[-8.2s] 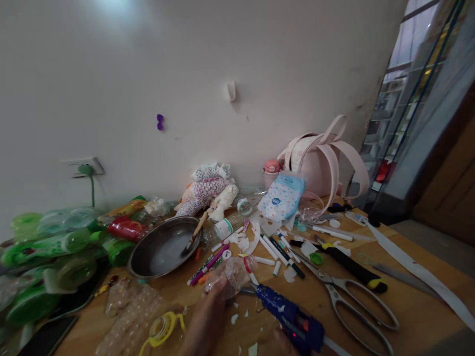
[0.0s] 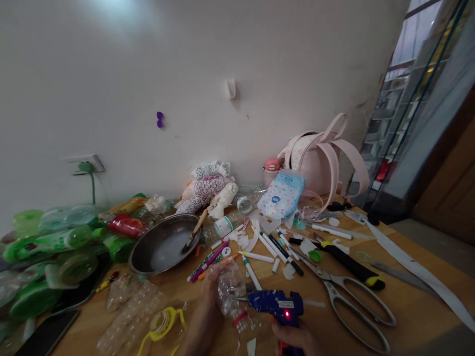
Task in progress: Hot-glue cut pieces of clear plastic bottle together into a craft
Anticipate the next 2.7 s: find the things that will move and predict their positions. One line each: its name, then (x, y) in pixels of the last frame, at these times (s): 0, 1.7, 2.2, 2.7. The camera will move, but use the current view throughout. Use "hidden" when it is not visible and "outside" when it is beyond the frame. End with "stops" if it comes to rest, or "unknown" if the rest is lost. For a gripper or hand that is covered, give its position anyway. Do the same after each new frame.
blue hot glue gun: hidden (279, 305) (284, 300) (289, 295)

